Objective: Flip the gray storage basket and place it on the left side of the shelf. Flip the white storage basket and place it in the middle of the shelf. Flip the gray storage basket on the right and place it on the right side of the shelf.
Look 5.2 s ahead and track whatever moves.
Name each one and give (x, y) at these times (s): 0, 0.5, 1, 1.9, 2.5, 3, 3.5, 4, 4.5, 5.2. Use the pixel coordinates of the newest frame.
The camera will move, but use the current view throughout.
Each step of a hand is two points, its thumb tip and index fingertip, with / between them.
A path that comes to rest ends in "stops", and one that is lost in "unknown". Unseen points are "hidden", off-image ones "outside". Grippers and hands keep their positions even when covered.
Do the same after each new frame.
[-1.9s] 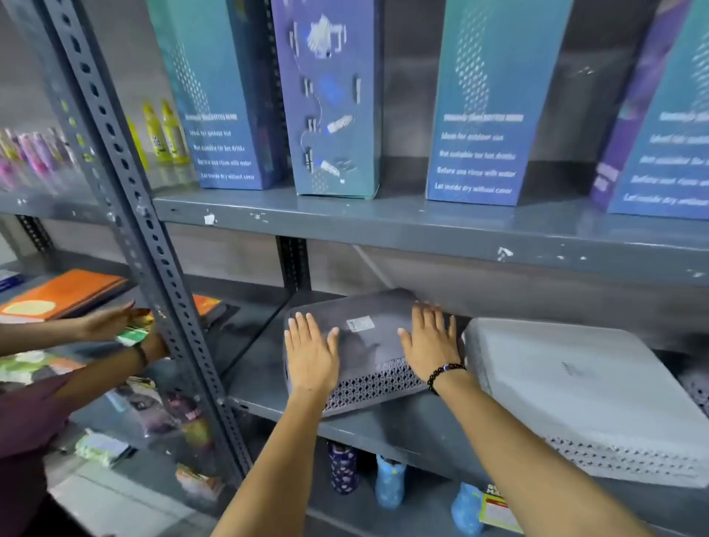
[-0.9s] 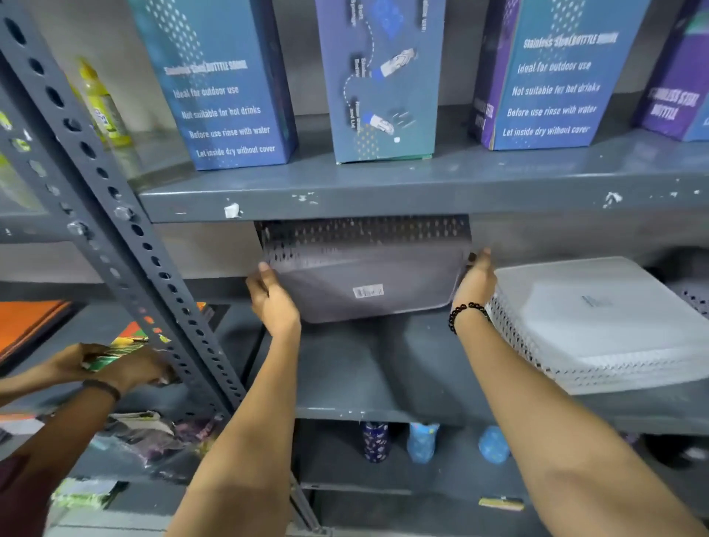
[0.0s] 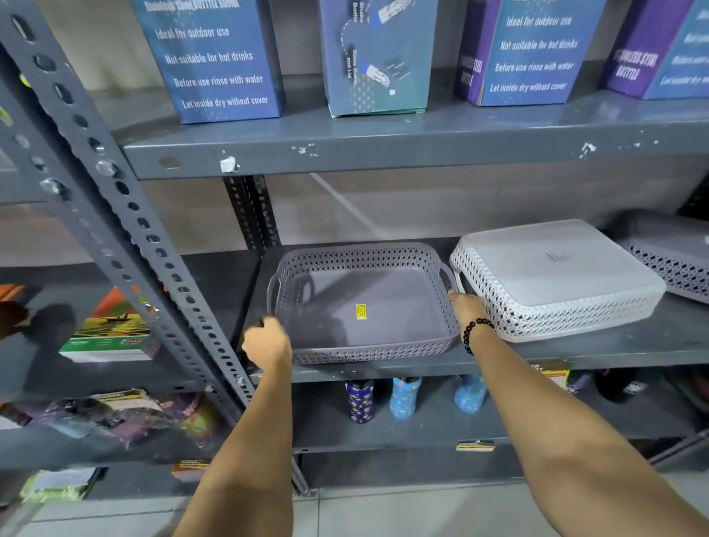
gray perforated storage basket: (361, 304) (364, 305) (344, 304) stops
white perforated storage basket: (556, 277) (556, 277) (550, 280) (559, 232) (556, 287) (559, 292) (558, 292) (569, 291) stops
gray perforated storage basket: (670, 252) (670, 252) (670, 252) (670, 252) (670, 252) (670, 252) (670, 252) outside outside outside
left hand: (265, 323)/(267, 331) (285, 290)/(282, 286) (477, 254)/(465, 249) (488, 214)/(494, 224) (477, 301)/(501, 301) (474, 315)/(498, 315) (481, 303)/(475, 298) (583, 255)/(562, 246) (701, 220)/(654, 222) (663, 193)/(650, 210)
right hand: (452, 292)/(451, 306) (458, 282)/(456, 287) (575, 262)/(579, 254) outside/(657, 231) (648, 271)/(632, 279) (644, 286)/(628, 282) (638, 280)/(624, 284) outside/(706, 258) outside outside

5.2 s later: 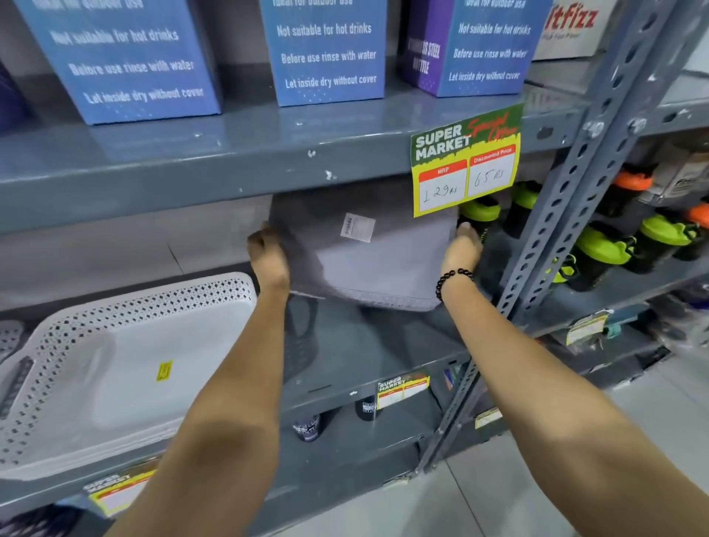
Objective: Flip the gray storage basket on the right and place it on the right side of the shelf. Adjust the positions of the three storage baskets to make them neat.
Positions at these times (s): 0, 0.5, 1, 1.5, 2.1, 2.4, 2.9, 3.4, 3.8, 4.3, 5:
white perforated storage basket: (127, 371) (127, 371) (127, 371) (127, 371) (127, 371) (155, 364) (143, 369) (148, 368) (141, 369) (143, 365) (143, 359)
gray perforated storage basket: (360, 244) (371, 285) (367, 300) (363, 305) (377, 301) stops
left hand: (264, 224)/(277, 240) (266, 274)/(266, 285) (256, 301)/(261, 304) (251, 309)/(258, 307) (131, 315)/(119, 318) outside (8, 356)/(17, 366) (23, 381)/(21, 358) outside/(6, 348) (2, 361)/(12, 343) (2, 365)/(18, 335)
right hand: (461, 225)/(446, 229) (486, 249)/(467, 256) (466, 288)/(455, 286) (449, 298)/(452, 303) (321, 288)/(331, 276) (257, 285)/(272, 294) (250, 292)/(268, 301) (257, 329)/(266, 300) (261, 318)/(259, 283) stops

